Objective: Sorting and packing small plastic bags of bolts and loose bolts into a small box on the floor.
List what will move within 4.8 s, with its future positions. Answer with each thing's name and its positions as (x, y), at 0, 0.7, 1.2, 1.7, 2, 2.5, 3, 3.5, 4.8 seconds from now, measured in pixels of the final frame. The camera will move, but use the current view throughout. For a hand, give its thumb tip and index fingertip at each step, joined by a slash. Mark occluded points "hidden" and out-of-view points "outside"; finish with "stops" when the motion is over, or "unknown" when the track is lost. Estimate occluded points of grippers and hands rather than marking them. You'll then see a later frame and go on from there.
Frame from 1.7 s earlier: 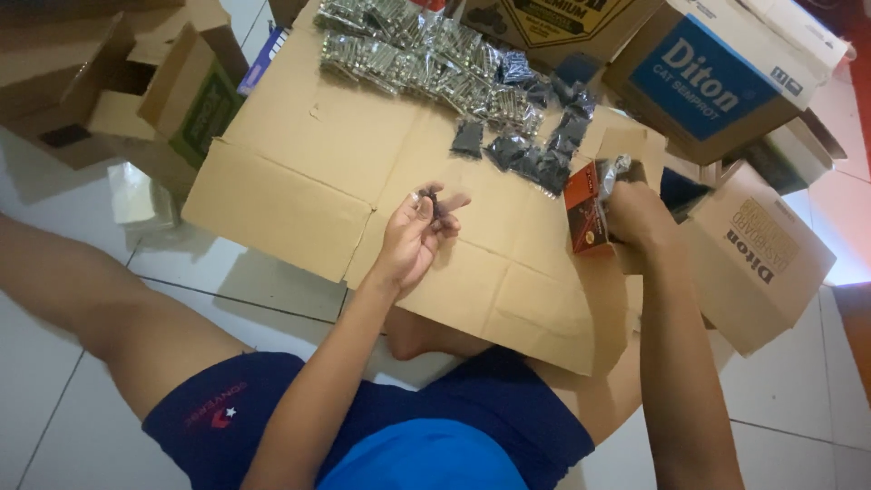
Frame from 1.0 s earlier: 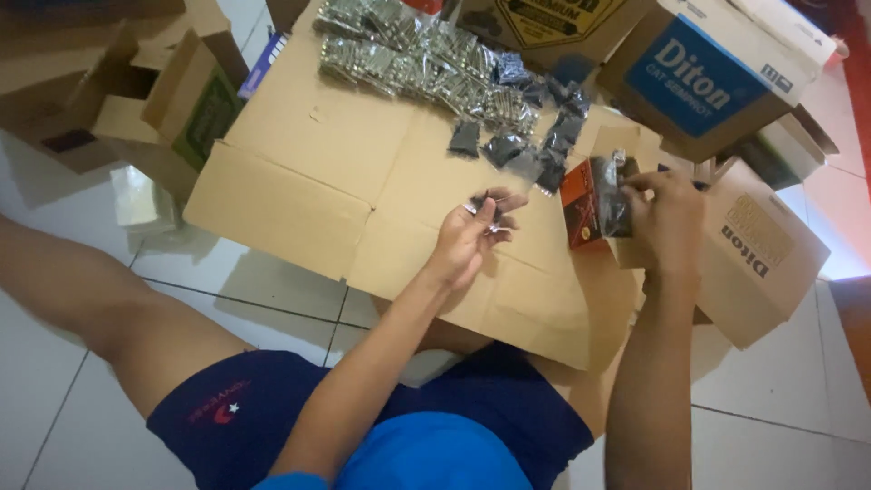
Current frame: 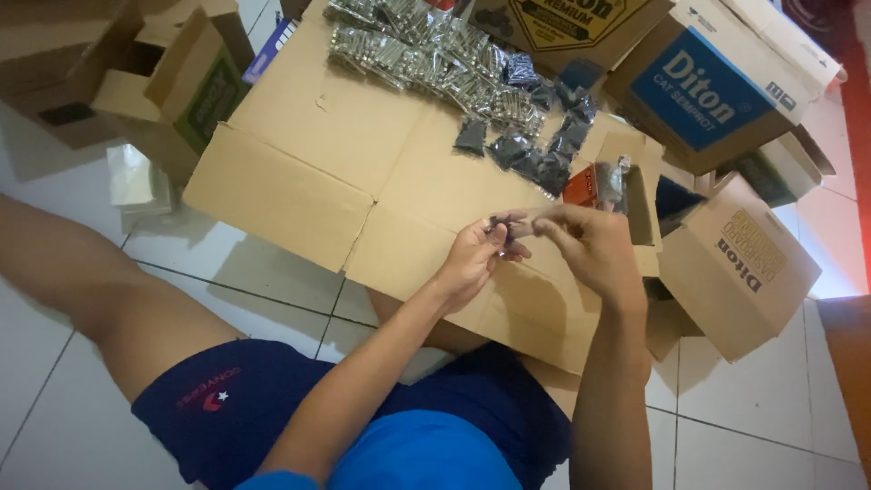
black screw: hidden hidden hidden hidden hidden hidden (554, 202) (527, 225) hidden
right hand: (541, 226)/(538, 224) (627, 215)/(619, 202) (609, 215)/(603, 213) (604, 217)/(602, 216) (611, 220)/(605, 212) (636, 203)/(648, 190) (559, 206)/(570, 197) (534, 228)/(536, 224) unknown

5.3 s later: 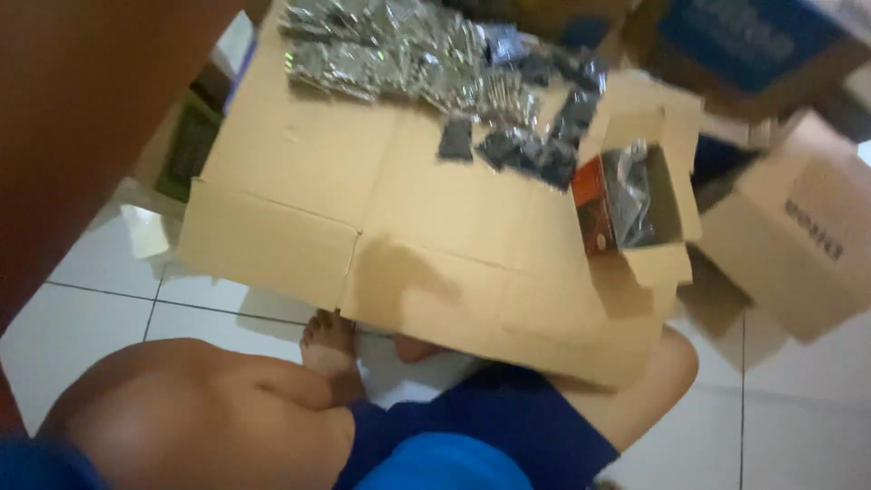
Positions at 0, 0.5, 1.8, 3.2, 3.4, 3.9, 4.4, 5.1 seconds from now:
small clear plastic bag of black screws: hidden outside (452, 145) (454, 161) (448, 152) (447, 163) (436, 126) (436, 126)

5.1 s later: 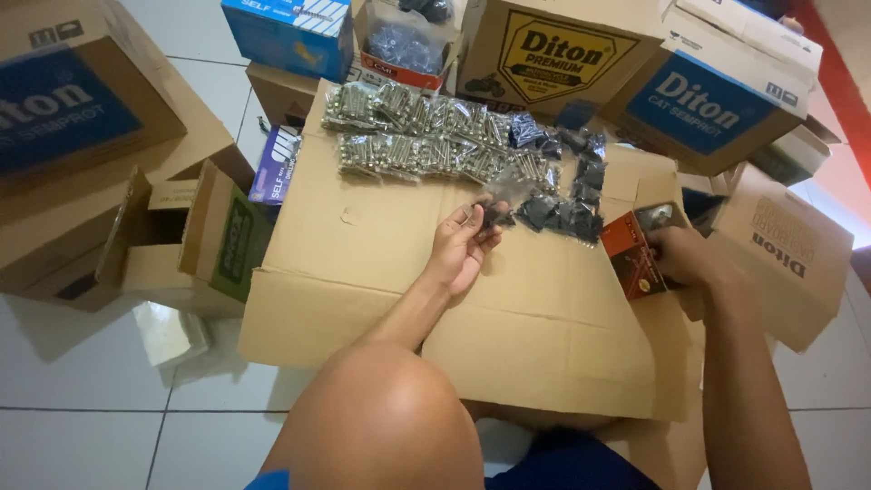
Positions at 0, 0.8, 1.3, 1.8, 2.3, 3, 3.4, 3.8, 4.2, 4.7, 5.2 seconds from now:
small clear plastic bag of black screws: (498, 206) (502, 208) (526, 238) (528, 235) (524, 240) (525, 241) (514, 213) (506, 214) stops
black screw: hidden hidden (561, 235) (557, 222) (550, 237) (538, 251) hidden hidden hidden hidden hidden
left hand: (476, 211)/(487, 200) (484, 216)/(488, 205) (514, 242)/(517, 227) (518, 242)/(521, 226) (518, 241)/(522, 226) (512, 234)/(521, 222) (490, 221)/(498, 207) (484, 216)/(490, 206) stops
right hand: (655, 258)/(639, 246) (654, 248)/(650, 238) (570, 245)/(567, 234) (567, 231)/(567, 223) (566, 242)/(563, 230) (556, 254)/(554, 253) (671, 235)/(671, 217) (643, 254)/(636, 241) (649, 247)/(641, 245) (647, 252)/(634, 256) (671, 241)/(667, 235)

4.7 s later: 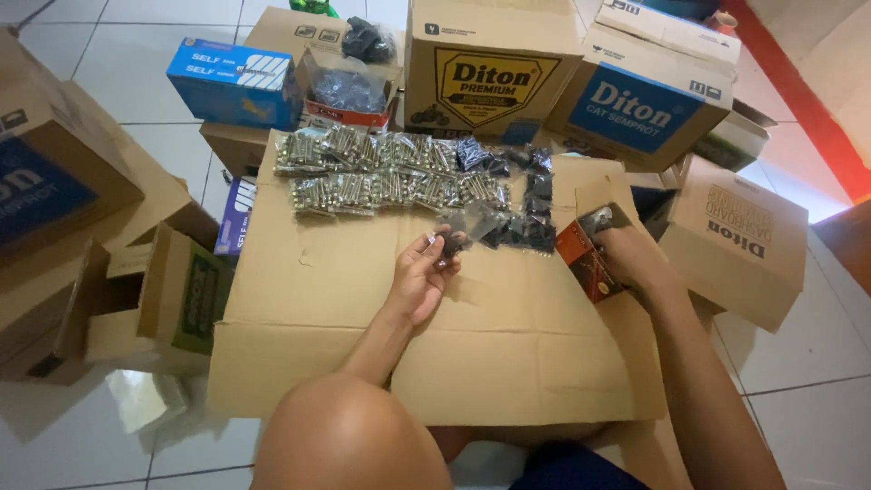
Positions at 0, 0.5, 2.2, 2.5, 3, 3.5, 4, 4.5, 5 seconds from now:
small clear plastic bag of black screws: (460, 235) (461, 235) (530, 305) (546, 316) (535, 301) (546, 288) (492, 261) (482, 262) (483, 266)
right hand: (605, 251)/(595, 257) (622, 238)/(618, 233) (542, 314)/(535, 311) (549, 322)/(543, 320) (549, 316)/(543, 315) (579, 297)/(575, 297) (625, 236)/(612, 224) (608, 241)/(598, 220) (601, 242)/(595, 256)

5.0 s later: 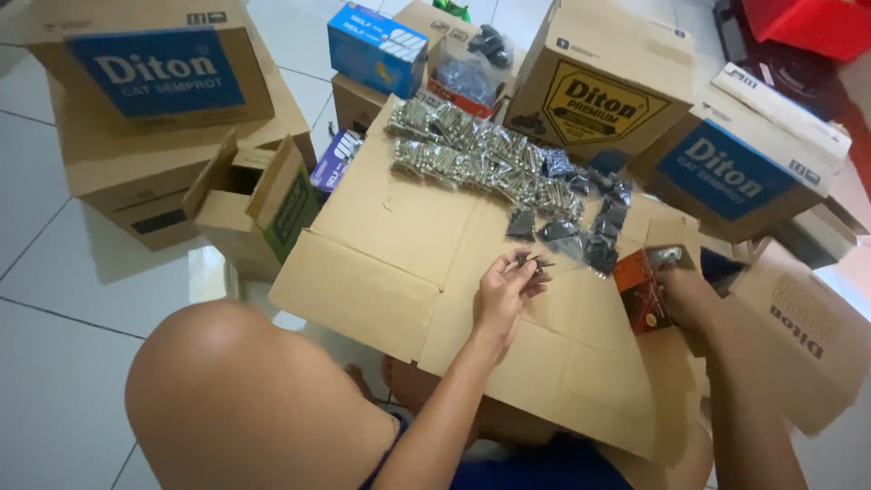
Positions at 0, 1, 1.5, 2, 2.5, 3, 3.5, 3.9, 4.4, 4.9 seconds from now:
small clear plastic bag of black screws: (544, 261) (555, 276) (600, 315) (595, 312) (598, 305) (514, 229) (479, 196) (513, 202) (566, 245) (601, 297)
left hand: (529, 266)/(530, 253) (538, 280)/(538, 262) (582, 312)/(585, 292) (586, 311)/(594, 296) (581, 304)/(592, 291) (498, 231)/(506, 222) (457, 208)/(459, 194) (489, 217)/(485, 204) (544, 250)/(542, 234) (585, 293)/(587, 279)
right hand: (658, 282)/(647, 295) (667, 304)/(665, 300) (651, 336)/(649, 328) (637, 317)/(635, 306) (619, 314)/(621, 308) (684, 298)/(682, 279) (653, 275)/(649, 285) (649, 287)/(643, 285) (689, 266)/(689, 262) (643, 292)/(638, 288)

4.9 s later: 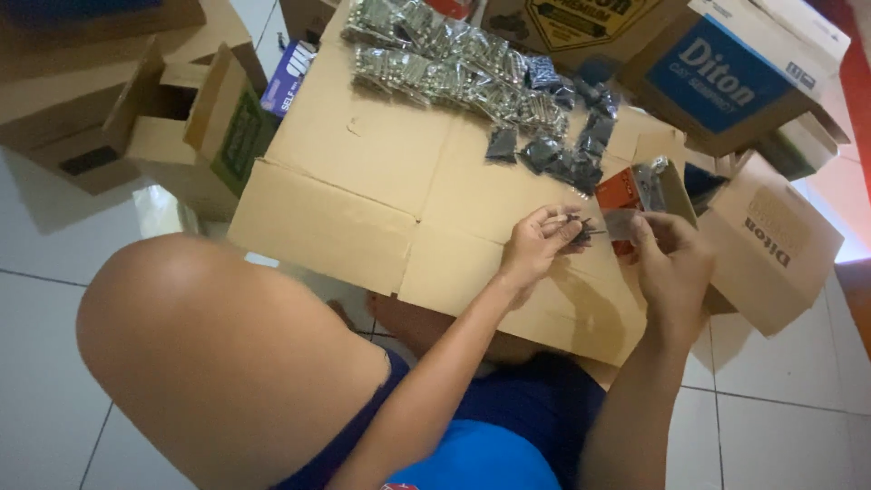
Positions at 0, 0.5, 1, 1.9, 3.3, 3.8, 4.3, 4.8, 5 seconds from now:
small clear plastic bag of black screws: (592, 227) (586, 224) (579, 224) (586, 229) (439, 105) (500, 127) (610, 224) (610, 229) (607, 234)
left hand: (576, 224)/(577, 209) (576, 223)/(579, 208) (577, 225)/(582, 210) (585, 227)/(584, 220) (418, 124)/(423, 103) (480, 140)/(482, 116) (589, 223)/(595, 209) (593, 230)/(602, 216) (598, 234)/(610, 222)
right hand: (638, 221)/(633, 217) (604, 234)/(584, 225) (605, 236)/(591, 218) (620, 237)/(609, 216) (649, 208)/(636, 192) (670, 196)/(675, 188) (667, 230)/(677, 226) (640, 258)/(623, 240) (634, 248)/(625, 233)

